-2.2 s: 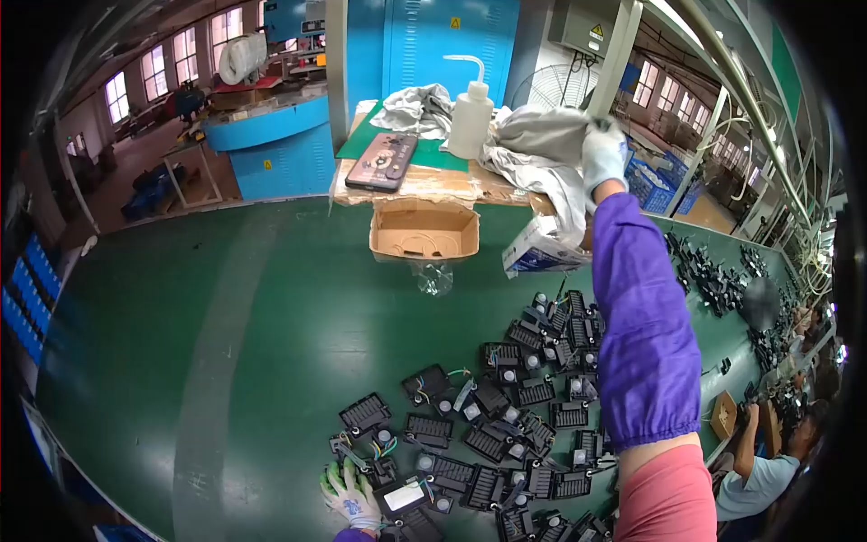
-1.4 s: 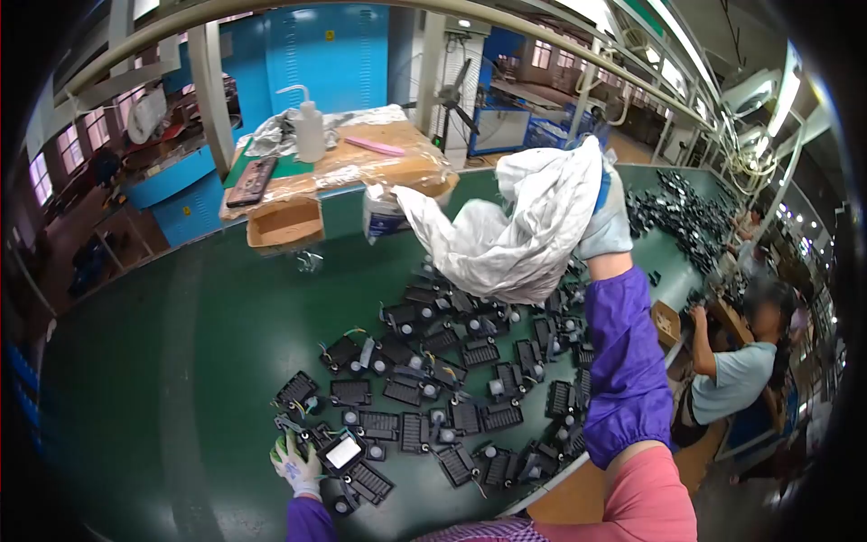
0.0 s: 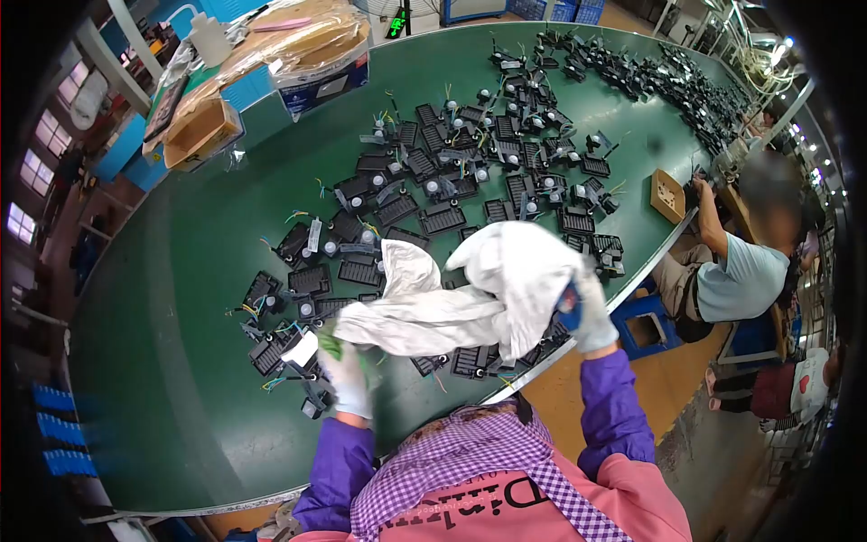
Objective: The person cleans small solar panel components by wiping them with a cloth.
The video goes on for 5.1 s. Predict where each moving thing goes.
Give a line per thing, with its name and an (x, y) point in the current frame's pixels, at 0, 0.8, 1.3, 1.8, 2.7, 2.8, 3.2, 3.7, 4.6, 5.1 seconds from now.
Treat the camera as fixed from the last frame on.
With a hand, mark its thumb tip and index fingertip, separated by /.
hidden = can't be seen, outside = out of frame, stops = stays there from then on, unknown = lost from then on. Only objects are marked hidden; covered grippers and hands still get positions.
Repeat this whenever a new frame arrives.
white wiping cloth: (522, 278) (515, 308) (516, 300) (523, 277) (433, 379) (423, 391) (407, 411) (428, 359) (369, 372) (371, 370)
off-white rag: (410, 314) (419, 301) (353, 129) outside hidden hidden hidden hidden hidden hidden
black panel light with sensor: (334, 378) (334, 378) (334, 378) (334, 378) (334, 378) (334, 378) (332, 378) (369, 376) stops
left hand: (345, 335)/(339, 320) (403, 328)/(390, 288) (318, 140)/(323, 116) (409, 160)/(408, 141) (438, 394)/(428, 363) (429, 408)/(424, 375) (307, 405)/(293, 399) (371, 410)/(357, 400) (382, 417)/(362, 401) (388, 432)/(368, 415)
right hand: (576, 265)/(562, 260) (495, 334)/(502, 312) (525, 292)/(522, 292) (558, 261)/(543, 237) (446, 386)/(435, 361) (432, 402)/(423, 369) (425, 419)/(410, 405) (433, 357)/(426, 346) (377, 383)/(369, 368) (383, 379)/(373, 368)

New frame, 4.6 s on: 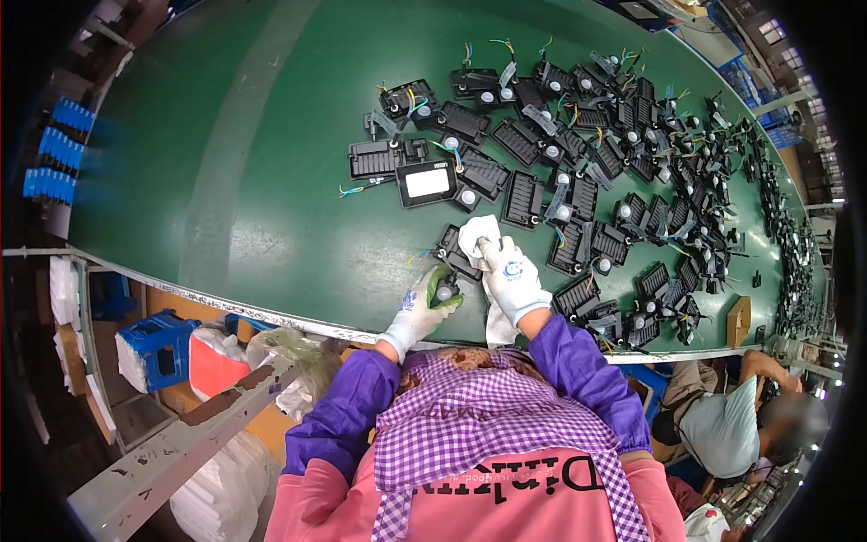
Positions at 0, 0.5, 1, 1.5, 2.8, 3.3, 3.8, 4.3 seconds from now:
white wiping cloth: (482, 251) (482, 249) (480, 249) (538, 270) (485, 284) (462, 258) (461, 263) (425, 239)
black panel light with sensor: (461, 252) (459, 253) (459, 257) (436, 252) (455, 271) (450, 280) stops
left hand: (459, 302)/(445, 272) (441, 319)/(439, 289) (440, 321)/(459, 299) (436, 248)/(422, 237) (453, 310)/(430, 269) (446, 308)/(436, 268) (445, 306)/(436, 263) (448, 307)/(440, 272)
right hand: (483, 266)/(484, 247) (488, 266)/(483, 249) (489, 264)/(483, 244) (546, 279)/(552, 256) (473, 287)/(480, 280) (449, 254)/(454, 246) (439, 266)/(449, 254) (417, 248)/(418, 234)

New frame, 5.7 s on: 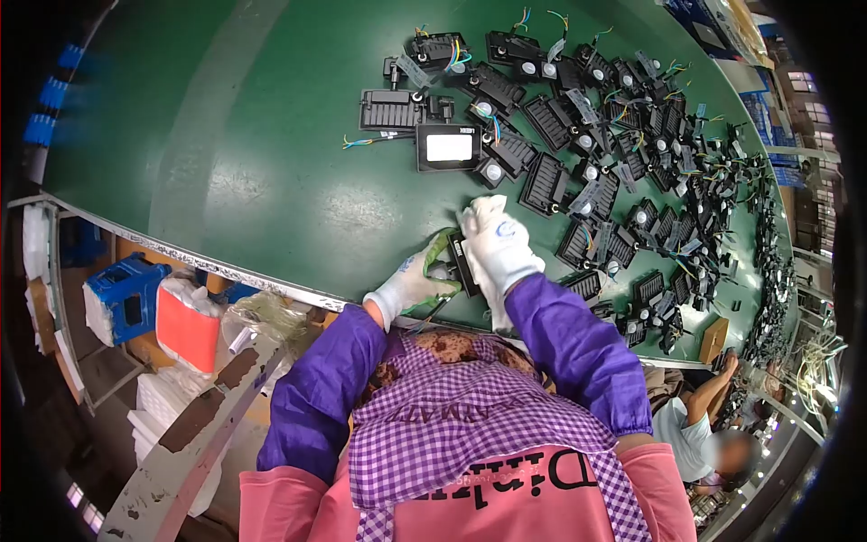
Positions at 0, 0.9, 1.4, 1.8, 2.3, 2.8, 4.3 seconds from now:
white wiping cloth: (482, 224) (495, 297) (511, 289) (529, 287) (467, 252) (530, 310) (561, 308)
black panel light with sensor: (466, 263) (482, 258) (481, 260) (460, 244) (438, 213) (237, 180) (237, 180)
black panel light with sensor: (390, 110) (390, 110) (390, 110) (390, 110) (390, 110) (390, 110) (544, 249)
left hand: (458, 289)/(451, 236) (456, 286)/(460, 230) (461, 288)/(461, 232) (460, 286)/(431, 239) (440, 256)/(413, 214) (337, 159)/(279, 132) (550, 208)/(541, 188)
right hand: (471, 220)/(472, 214) (489, 294)/(491, 280) (506, 283)/(510, 272) (538, 264)/(527, 271) (456, 231)/(463, 227) (524, 309)/(531, 297) (553, 317)/(555, 306)

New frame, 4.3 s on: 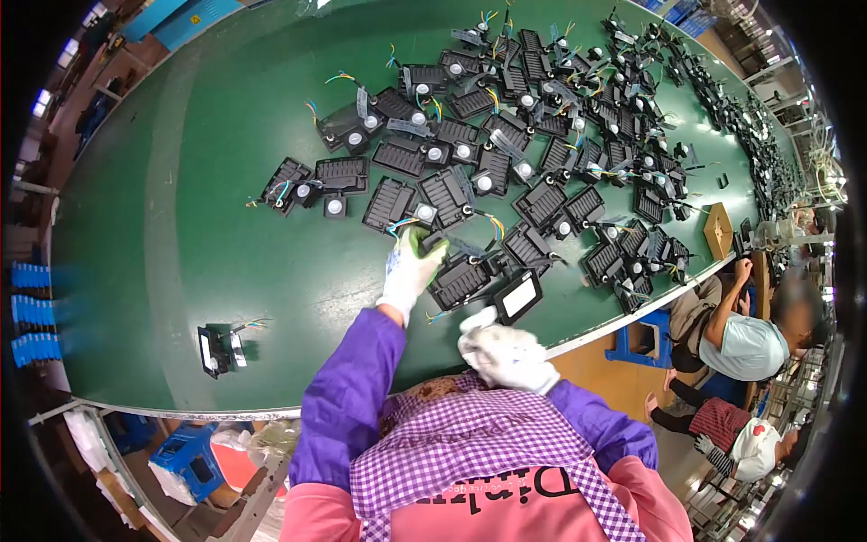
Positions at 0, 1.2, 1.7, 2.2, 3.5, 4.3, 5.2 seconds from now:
white wiping cloth: (481, 336) (468, 310) (459, 301) (446, 305) (462, 291) (414, 299) (416, 264)
black panel light with sensor: (461, 282) (412, 290) (421, 293) (416, 290) (415, 294) (409, 301) (410, 293)
left hand: (438, 246)/(424, 232) (405, 334)/(384, 305) (422, 333)/(414, 316) (425, 332)/(420, 314) (418, 330)/(411, 311) (420, 331)/(413, 317) (419, 332)/(414, 318)
right hand: (476, 349)/(475, 336) (453, 299)/(454, 302) (440, 287)/(444, 281) (422, 298)/(421, 282) (408, 250)/(413, 233) (375, 299)/(379, 288) (397, 287)/(395, 274)

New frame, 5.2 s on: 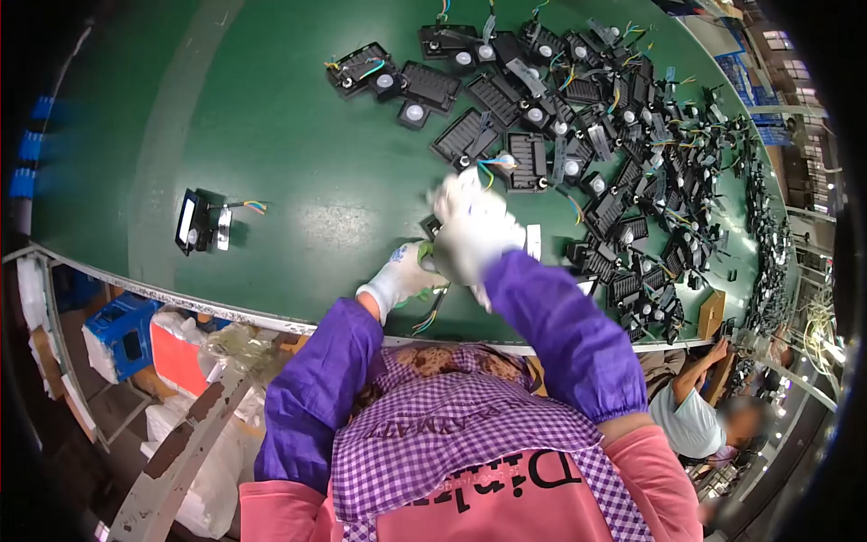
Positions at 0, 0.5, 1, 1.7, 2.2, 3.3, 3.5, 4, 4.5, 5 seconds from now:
white wiping cloth: (463, 210) (491, 289) (468, 225) (508, 248) (518, 237) (518, 237) (518, 237) (518, 237) (518, 237) (506, 250)
black panel light with sensor: (447, 237) (464, 240) (450, 248) (459, 248) (451, 248) stops
left hand: (445, 281)/(444, 265) (449, 281)/(446, 264) (432, 282)/(436, 262) (435, 282)/(439, 259) (425, 278)/(430, 256) (419, 277)/(420, 258) (422, 275)/(421, 258) (422, 279)/(422, 257) stops
right hand: (449, 226)/(451, 212) (488, 272)/(492, 259) (461, 226)/(468, 217) (507, 219)/(516, 199) (462, 224)/(456, 242) (459, 235)/(451, 223) (464, 233)/(455, 220) (462, 239)/(455, 223) (470, 255)/(465, 237) (524, 237)/(534, 216)

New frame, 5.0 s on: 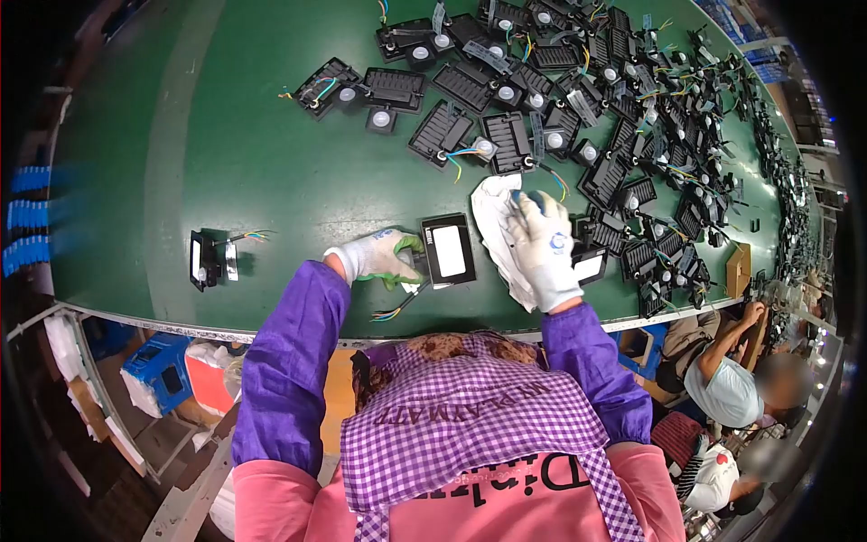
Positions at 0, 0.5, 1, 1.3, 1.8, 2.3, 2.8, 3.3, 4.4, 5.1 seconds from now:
white wiping cloth: (501, 237) (441, 234) (471, 218) (481, 233) (480, 228) (479, 237) (452, 237) (486, 240) (488, 246) (447, 262)
black panel light with sensor: (448, 249) (444, 259) (449, 248) (298, 202) (242, 179) stops
black panel light with sensor: (325, 87) (325, 87) (325, 87) (325, 87) (321, 90) (405, 230) (413, 247) (429, 249) (436, 257) (449, 243)
left hand: (421, 283)/(421, 259) (418, 282)/(418, 258) (419, 283)/(422, 262) (274, 237)/(257, 209) (361, 115)/(348, 89) (419, 291)/(416, 265) (419, 328)/(427, 299) (414, 322)/(422, 297) (415, 293)/(398, 257) (438, 294)/(428, 264)
right hand: (513, 222)/(520, 198) (438, 247)/(435, 221) (454, 185)/(465, 183) (473, 225)/(480, 215) (471, 228)/(483, 213) (466, 219)/(478, 207) (435, 229)/(443, 216) (485, 261)/(484, 238) (487, 249)/(490, 232) (420, 251)/(436, 249)

